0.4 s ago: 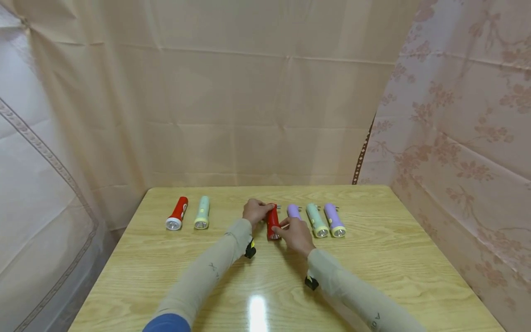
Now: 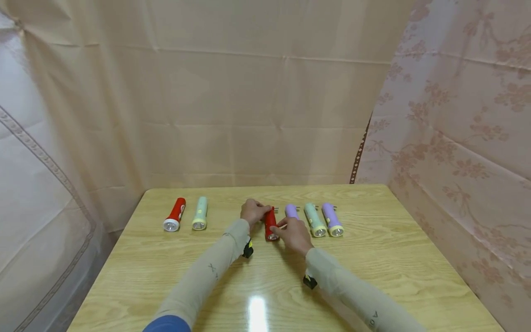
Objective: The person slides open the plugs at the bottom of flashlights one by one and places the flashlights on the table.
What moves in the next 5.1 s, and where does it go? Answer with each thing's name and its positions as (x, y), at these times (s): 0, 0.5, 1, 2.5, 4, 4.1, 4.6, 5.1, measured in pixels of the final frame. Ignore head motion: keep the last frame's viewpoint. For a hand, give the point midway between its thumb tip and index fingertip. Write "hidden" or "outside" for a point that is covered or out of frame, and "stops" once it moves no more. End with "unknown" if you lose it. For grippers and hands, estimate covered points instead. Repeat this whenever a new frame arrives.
left hand: (270, 209) (268, 210) (263, 213) (248, 249) (194, 209) (191, 207) (191, 199) (196, 194)
right hand: (275, 229) (276, 227) (278, 226) (275, 261) (243, 251) (240, 250) (232, 241) (223, 231)

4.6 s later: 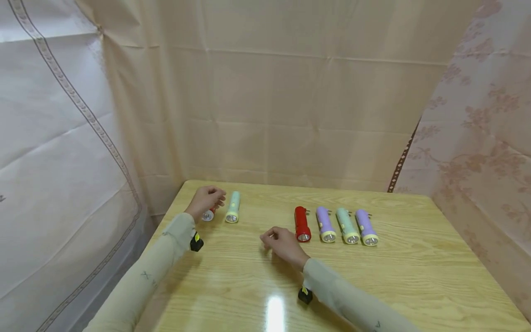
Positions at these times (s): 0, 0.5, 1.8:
right hand: (263, 237) (254, 227) (238, 219)

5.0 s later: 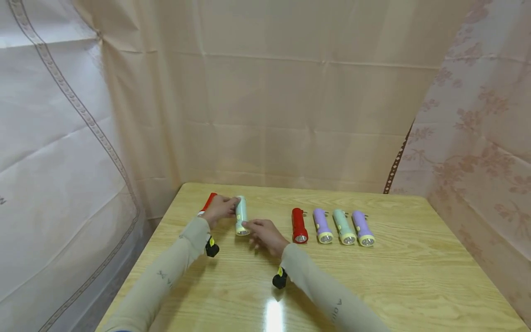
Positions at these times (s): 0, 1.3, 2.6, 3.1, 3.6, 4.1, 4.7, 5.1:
mint green flashlight: (241, 215) (257, 239) (268, 254) (269, 254) (268, 255) (268, 260) (269, 265) (269, 265)
left hand: (239, 201) (259, 221) (269, 232) (270, 233) (270, 235) (271, 245) (271, 256) (270, 251)
right hand: (244, 225) (261, 250) (273, 265) (272, 266) (271, 267) (268, 271) stops

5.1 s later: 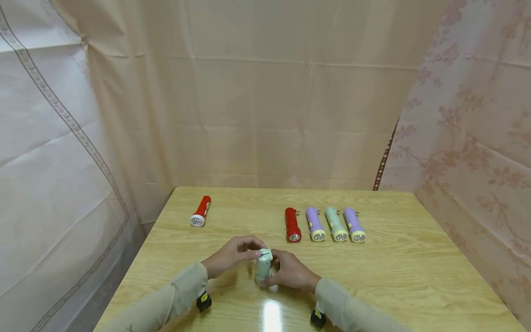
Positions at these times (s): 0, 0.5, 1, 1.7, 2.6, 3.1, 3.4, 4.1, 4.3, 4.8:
left hand: (264, 251) (264, 251) (264, 251) (265, 251) (267, 251) (266, 257) (265, 251) (259, 241) stops

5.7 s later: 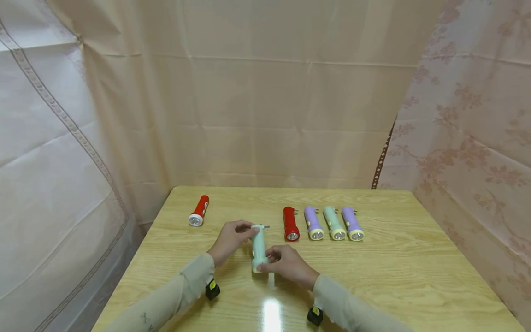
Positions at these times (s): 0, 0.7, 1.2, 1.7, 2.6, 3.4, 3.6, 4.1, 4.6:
mint green flashlight: (259, 248) (261, 239) (265, 234) (267, 229) (270, 226) stops
left hand: (259, 227) (262, 220) (265, 215) (267, 211) stops
right hand: (260, 262) (264, 253) (267, 247) (270, 242) (272, 237) (271, 237) stops

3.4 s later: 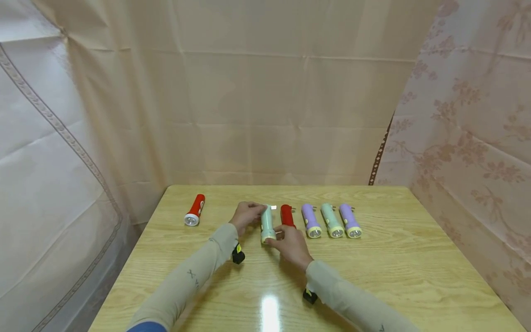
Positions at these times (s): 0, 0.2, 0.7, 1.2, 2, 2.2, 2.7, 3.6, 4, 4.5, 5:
left hand: (266, 206) (266, 206) (265, 207) (267, 210) (267, 213) (266, 213) (265, 214) (264, 227) (265, 243) (269, 252) (259, 249)
right hand: (269, 236) (269, 236) (269, 233) (269, 232) (270, 231) (270, 230) (272, 229) (277, 235) (274, 248) (274, 256) (268, 254)

